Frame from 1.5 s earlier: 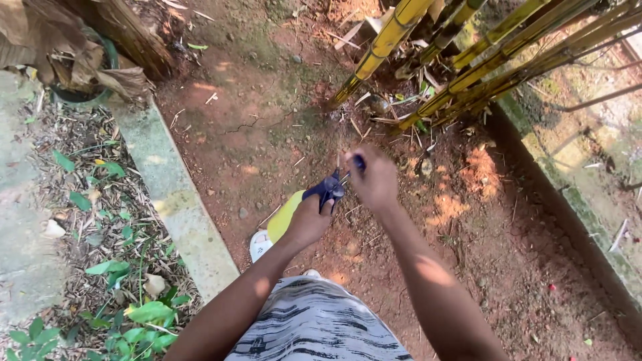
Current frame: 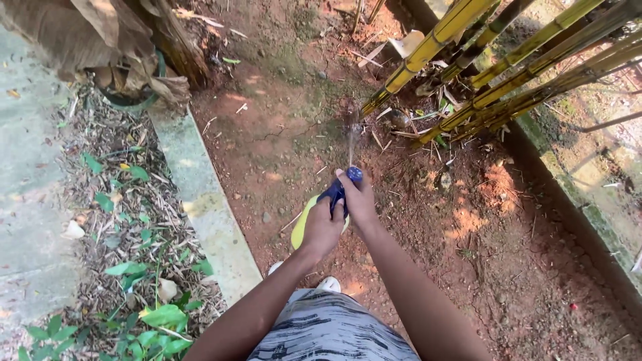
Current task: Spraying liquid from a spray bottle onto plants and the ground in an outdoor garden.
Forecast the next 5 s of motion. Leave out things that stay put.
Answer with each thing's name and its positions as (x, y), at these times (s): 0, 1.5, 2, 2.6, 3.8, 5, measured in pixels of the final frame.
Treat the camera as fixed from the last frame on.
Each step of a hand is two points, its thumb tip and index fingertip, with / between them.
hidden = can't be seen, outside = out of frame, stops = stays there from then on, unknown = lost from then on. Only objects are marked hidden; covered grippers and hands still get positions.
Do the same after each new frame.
yellow spray bottle with blue pump top: (325, 205) (315, 208) (327, 211) (344, 213) (316, 148) (300, 166)
left hand: (341, 201)/(337, 208) (337, 207)/(328, 214) (344, 207)/(336, 215) (358, 209)/(351, 214) (323, 161)/(327, 177) (321, 167)/(324, 179)
right hand: (340, 172)/(343, 173) (337, 177)/(335, 185) (346, 182)/(345, 188) (364, 185)/(364, 188) (310, 120)/(341, 111) (327, 127)/(340, 134)

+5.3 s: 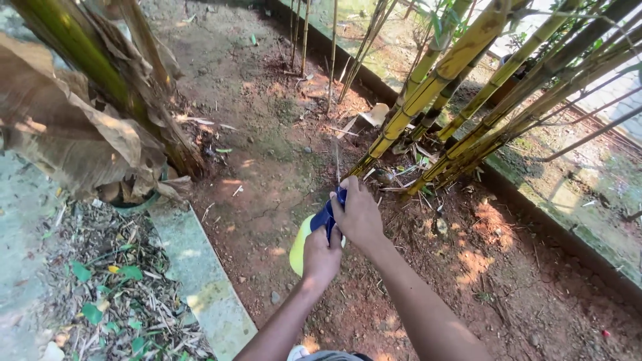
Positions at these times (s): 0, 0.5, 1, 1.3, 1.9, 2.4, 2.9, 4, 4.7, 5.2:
yellow spray bottle with blue pump top: (319, 227) (320, 225) (321, 224) (325, 220) (330, 209) (336, 212) (335, 208) (332, 208) (332, 214) (336, 214)
left hand: (336, 226)/(338, 235) (340, 224)/(342, 235) (340, 223)/(344, 230) (343, 222)/(346, 228) (349, 213)/(350, 219) (354, 212)/(354, 225) (356, 209)/(353, 221) (353, 209)/(352, 211) (353, 214)/(353, 222) (355, 214)/(356, 221)
right hand: (332, 192)/(346, 185) (336, 191)/(347, 191) (338, 193)/(346, 190) (344, 191)/(346, 185) (348, 178)/(360, 174) (351, 180)/(349, 186) (354, 177)/(352, 184) (352, 177)/(348, 180) (352, 182)/(348, 185) (355, 183)/(353, 182)

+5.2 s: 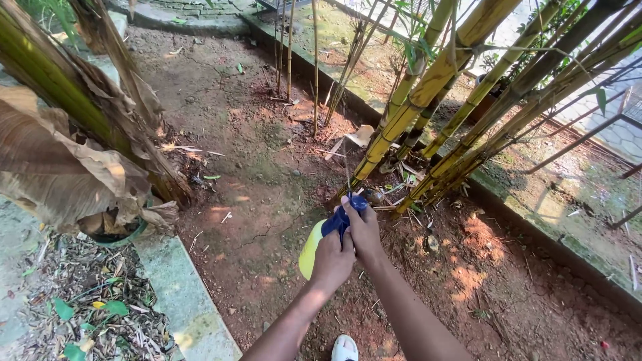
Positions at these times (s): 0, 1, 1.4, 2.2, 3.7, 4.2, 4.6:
yellow spray bottle with blue pump top: (329, 231) (335, 229) (337, 237) (371, 253) (431, 252) (425, 250) (414, 254)
left hand: (348, 230)/(349, 237) (353, 229)/(353, 244) (356, 237)/(356, 251) (395, 262)/(396, 275) (448, 253)/(451, 263) (440, 249)/(443, 262) (433, 257)/(434, 269)
right hand: (347, 199)/(345, 199) (347, 201)/(346, 203) (355, 208)/(353, 214) (392, 225)/(390, 226) (446, 219)/(442, 226) (438, 220)/(434, 227) (433, 224)/(427, 232)

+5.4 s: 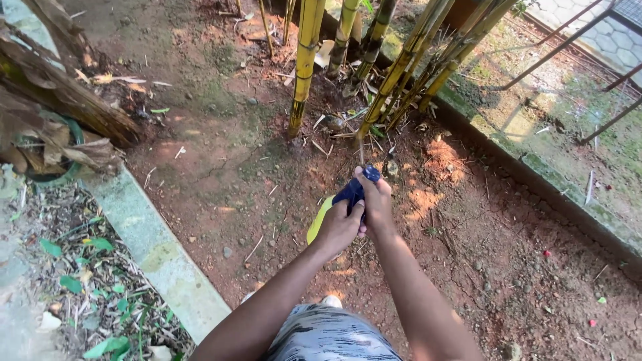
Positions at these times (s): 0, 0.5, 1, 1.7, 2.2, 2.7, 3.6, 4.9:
yellow spray bottle with blue pump top: (341, 203) (312, 219) (246, 242) (214, 251) (225, 229) (213, 231) (161, 267) (148, 260)
left hand: (362, 203)/(362, 216) (333, 213)/(336, 223) (263, 226)/(273, 230) (231, 236)/(245, 237) (233, 213)/(241, 214) (215, 213)/(236, 214) (163, 244)/(188, 246) (143, 237)/(164, 243)
right hand: (359, 170)/(359, 184) (315, 187)/(315, 194) (229, 212)/(237, 216) (193, 220)/(203, 228) (209, 207)/(206, 200) (190, 207)/(197, 208) (128, 246)/(95, 239) (97, 241)/(95, 235)

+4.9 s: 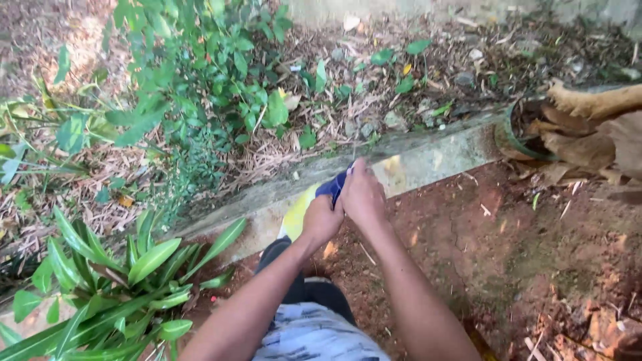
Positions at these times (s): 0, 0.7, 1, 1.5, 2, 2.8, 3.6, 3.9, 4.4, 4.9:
yellow spray bottle with blue pump top: (319, 199) (334, 197) (336, 199) (351, 213) (357, 215) (310, 219) (307, 222) (307, 222) (298, 231) (308, 229)
left hand: (346, 198)/(334, 209) (352, 192)/(344, 213) (352, 201)/(347, 216) (371, 202)/(368, 226) (375, 197)/(376, 219) (327, 200)/(333, 221) (326, 208)/(331, 228) (327, 210)/(330, 229) (313, 211)/(322, 228) (327, 210)/(335, 227)
right hand: (354, 166)/(362, 164) (366, 158)/(376, 153) (366, 178)/(375, 166) (368, 187)/(370, 179) (375, 182)/(373, 187) (321, 185)/(320, 188) (322, 193)/(319, 192) (322, 193)/(318, 192) (305, 195)/(301, 199) (324, 196)/(322, 205)

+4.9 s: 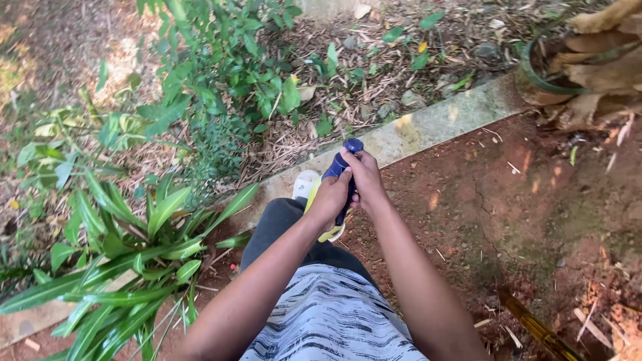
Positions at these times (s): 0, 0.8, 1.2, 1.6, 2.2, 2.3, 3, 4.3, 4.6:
yellow spray bottle with blue pump top: (332, 187) (379, 166) (389, 154) (390, 156) (390, 161) (391, 160) (386, 144) (380, 144) (376, 150)
left hand: (348, 168)/(358, 185) (391, 162)/(392, 182) (397, 145)/(396, 166) (402, 140)/(397, 166) (403, 148)/(401, 171) (405, 146)/(402, 171) (407, 133)/(403, 153) (403, 140)/(401, 158) (395, 141)/(393, 160)
right hand: (344, 150)/(343, 161) (398, 144)/(402, 137) (407, 127)/(415, 113) (406, 131)/(418, 111) (408, 137)/(407, 134) (409, 137)/(406, 136) (413, 119)/(413, 119) (411, 126)/(414, 127) (401, 129)/(398, 133)

